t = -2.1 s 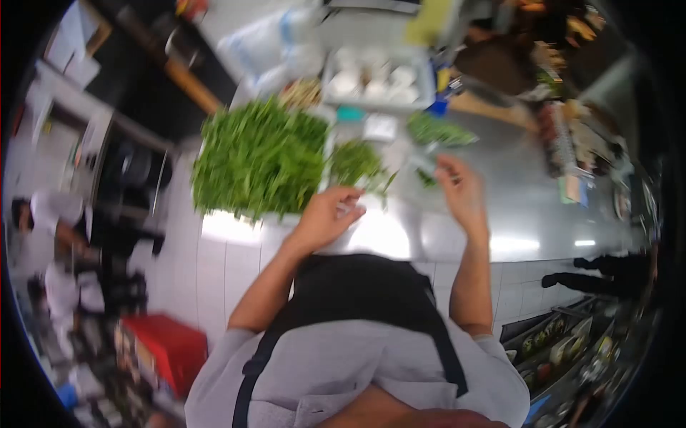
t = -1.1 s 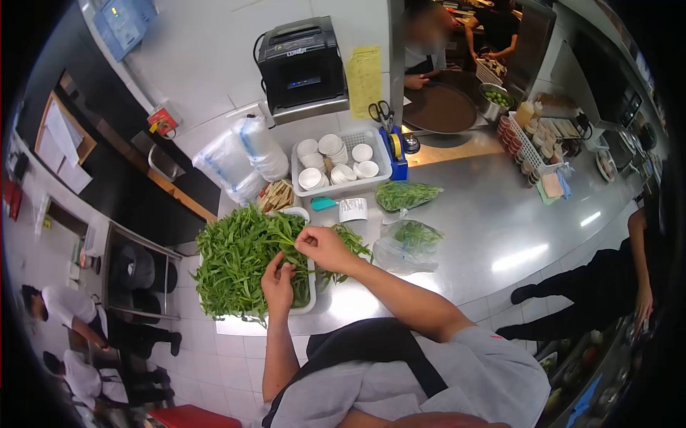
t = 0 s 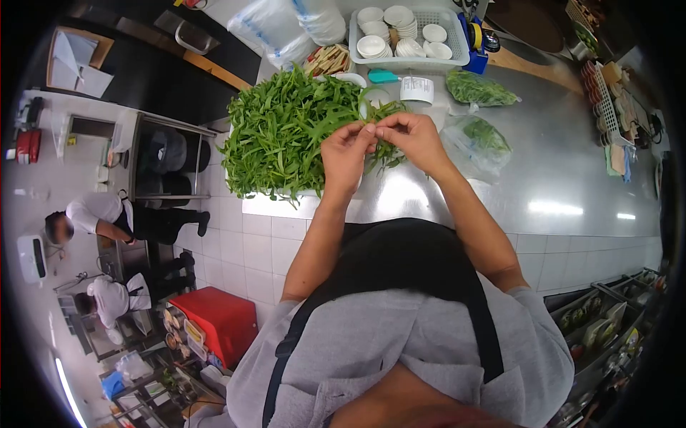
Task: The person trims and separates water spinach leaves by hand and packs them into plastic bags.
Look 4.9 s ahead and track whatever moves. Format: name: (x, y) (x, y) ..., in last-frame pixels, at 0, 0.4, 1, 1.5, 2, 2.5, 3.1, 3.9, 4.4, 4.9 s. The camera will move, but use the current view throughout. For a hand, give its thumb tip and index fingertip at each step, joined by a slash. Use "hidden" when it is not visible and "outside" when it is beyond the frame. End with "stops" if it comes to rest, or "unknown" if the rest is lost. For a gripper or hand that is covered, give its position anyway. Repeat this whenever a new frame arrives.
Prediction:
leafy water spinach sprig: (345, 121) (338, 119) (337, 124) (297, 123) (296, 146) (270, 155) (281, 133) (358, 113) (401, 112) (473, 98)
left hand: (369, 126)/(370, 124) (344, 122)/(348, 118) (349, 120)/(352, 115) (295, 120)/(303, 116) (321, 143)/(326, 141) (274, 149)/(280, 144) (291, 131)/(294, 128) (358, 118)/(376, 107) (405, 123)/(415, 122) (428, 123)/(432, 110)
right hand: (380, 130)/(379, 129) (402, 131)/(402, 122) (393, 129)/(396, 124) (379, 132)/(382, 130) (355, 129)/(356, 128) (342, 129)/(343, 124) (331, 122)/(329, 114) (372, 129)/(375, 124) (410, 129)/(414, 127) (477, 117)/(475, 119)

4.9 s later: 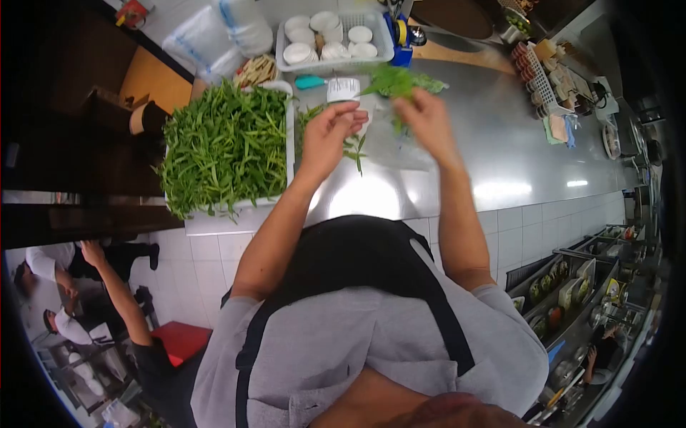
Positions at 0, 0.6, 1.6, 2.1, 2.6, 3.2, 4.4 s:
open clear plastic bag of greens: (402, 139) (411, 123) (406, 136) stops
leafy water spinach sprig: (393, 86) (403, 110) hidden hidden hidden hidden hidden
small bunch of water spinach shoots: hidden hidden hidden (269, 110) (280, 131) (312, 122) (271, 143)
left hand: (351, 116)/(355, 104) (390, 107)/(392, 100) (288, 185)/(287, 176) (268, 169)/(265, 170) (239, 155)/(238, 154) (266, 151)/(261, 149) (257, 160)/(258, 160)
right hand: (399, 103)/(398, 106) (412, 125)/(409, 121) (371, 151)/(366, 141) (285, 120)/(286, 116) (278, 148)/(273, 149) (305, 132)/(298, 136) (275, 154)/(276, 151)

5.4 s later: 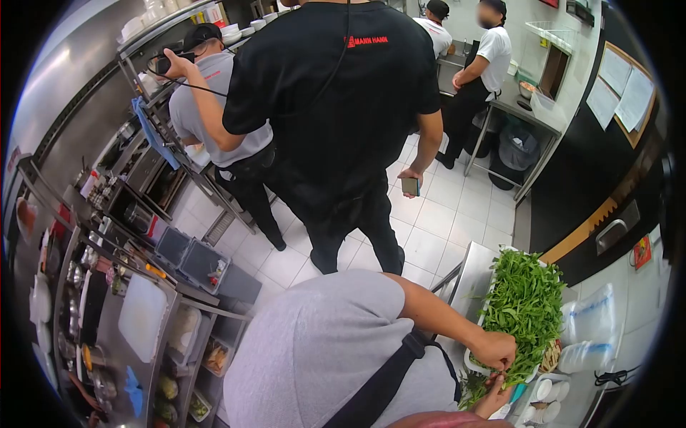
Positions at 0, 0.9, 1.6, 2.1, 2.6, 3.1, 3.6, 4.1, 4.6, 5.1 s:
small bunch of water spinach shoots: (504, 377) (483, 351) (341, 270) (350, 336) (334, 360) (357, 356) (469, 363) (487, 381) (475, 354) (475, 368)
left hand: (496, 369)/(501, 369) (421, 297)/(426, 297) (292, 247)/(302, 248) (295, 245)/(303, 245) (299, 249)/(308, 246) (306, 240)/(314, 242) (388, 290)/(396, 293) (462, 295)/(464, 292) (466, 347)/(462, 347) (474, 353)/(472, 353)
right hand: (504, 377)/(504, 374) (478, 347)/(476, 343) (333, 275)/(333, 273) (339, 334)/(343, 333) (327, 359)/(329, 359) (355, 357)/(348, 355) (472, 355)/(465, 351) (482, 370)/(483, 371) (475, 345)/(471, 336) (483, 353)/(474, 351)

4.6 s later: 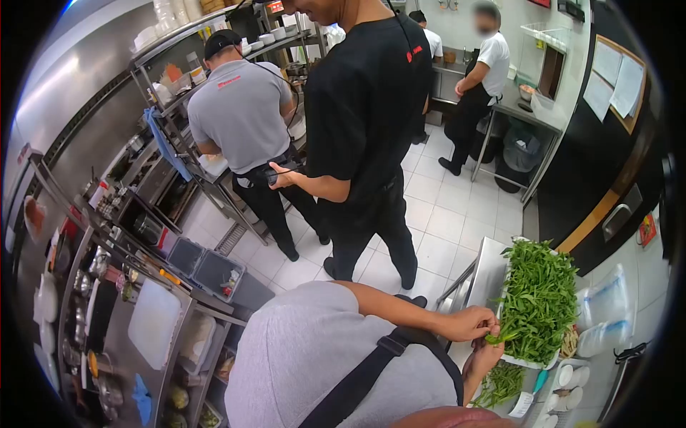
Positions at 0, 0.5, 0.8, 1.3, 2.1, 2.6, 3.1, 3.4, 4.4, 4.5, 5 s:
small bunch of water spinach shoots: (498, 337) (501, 350) (505, 352) (479, 383) outside outside hidden hidden hidden hidden hidden
left hand: (490, 329)/(486, 330) (498, 334)/(496, 334) (496, 334)/(499, 335) (521, 350)/(526, 350) outside (503, 424)/outside (519, 364)/(527, 366) (504, 330)/(508, 330) (513, 340)/(511, 338) (517, 345)/(510, 346) (532, 345)/(519, 350)
right hand: (498, 328)/(493, 321) (507, 335)/(497, 335) (510, 339)/(502, 337) (477, 383)/(474, 378) outside outside outside (520, 361)/(523, 359) (539, 364)/(541, 363) (537, 367)/(540, 365) (532, 375)/(533, 371)

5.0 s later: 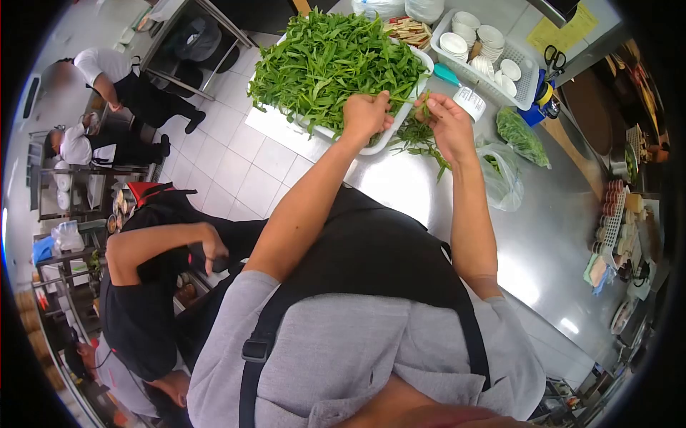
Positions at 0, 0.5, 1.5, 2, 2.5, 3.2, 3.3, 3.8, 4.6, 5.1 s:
open clear plastic bag of greens: (499, 177) (499, 177) (499, 177) (499, 177) (499, 177) (514, 170) (515, 164) (510, 168) (493, 175) (493, 175)
thin water spinach stems with leaves: (413, 104) (395, 132) (437, 126) (449, 123) (492, 132) (526, 162) (510, 154) (501, 160) hidden hidden
left hand: (387, 92)/(388, 109) (392, 134)/(391, 139) (369, 111)/(357, 110) (425, 109)/(428, 118) (426, 115)/(421, 111) (504, 154)/(505, 144) (508, 142)/(507, 137) (505, 147)/(501, 137) (335, 122)/(335, 119) (369, 97)/(359, 80)
right hand: (431, 102)/(426, 98) (410, 129)/(408, 127) (433, 127)/(431, 118) (452, 124)/(452, 118) (494, 133)/(484, 133) (521, 172)/(516, 167) (510, 161)/(506, 157) (502, 159)/(505, 153) (371, 89)/(370, 80) (376, 80)/(372, 65)

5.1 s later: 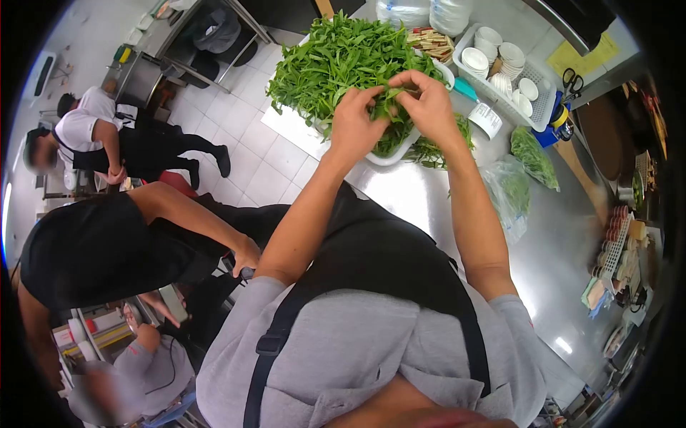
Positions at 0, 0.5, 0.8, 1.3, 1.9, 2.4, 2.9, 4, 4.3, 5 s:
long-leaved water spinach sprig: (387, 101) (387, 77) (385, 79) (401, 91) (397, 105) (402, 104) (392, 107) (395, 121) (394, 125) (390, 137)
left hand: (390, 109)/(382, 92) (388, 76)/(385, 79) (377, 76)/(377, 68) (400, 105)/(398, 101) (384, 109)/(383, 102) (384, 113)/(385, 106) (388, 118)/(388, 112) (399, 128)/(404, 122) (396, 131)/(402, 127) (395, 137)/(395, 139)
right hand: (399, 94)/(396, 77) (396, 89)/(399, 80) (403, 90)/(397, 85) (407, 107)/(405, 95) (411, 107)/(406, 107) (424, 107)/(417, 103) (402, 121)/(402, 117) (412, 134)/(410, 131) (412, 139)/(416, 132) (423, 136)/(423, 135)

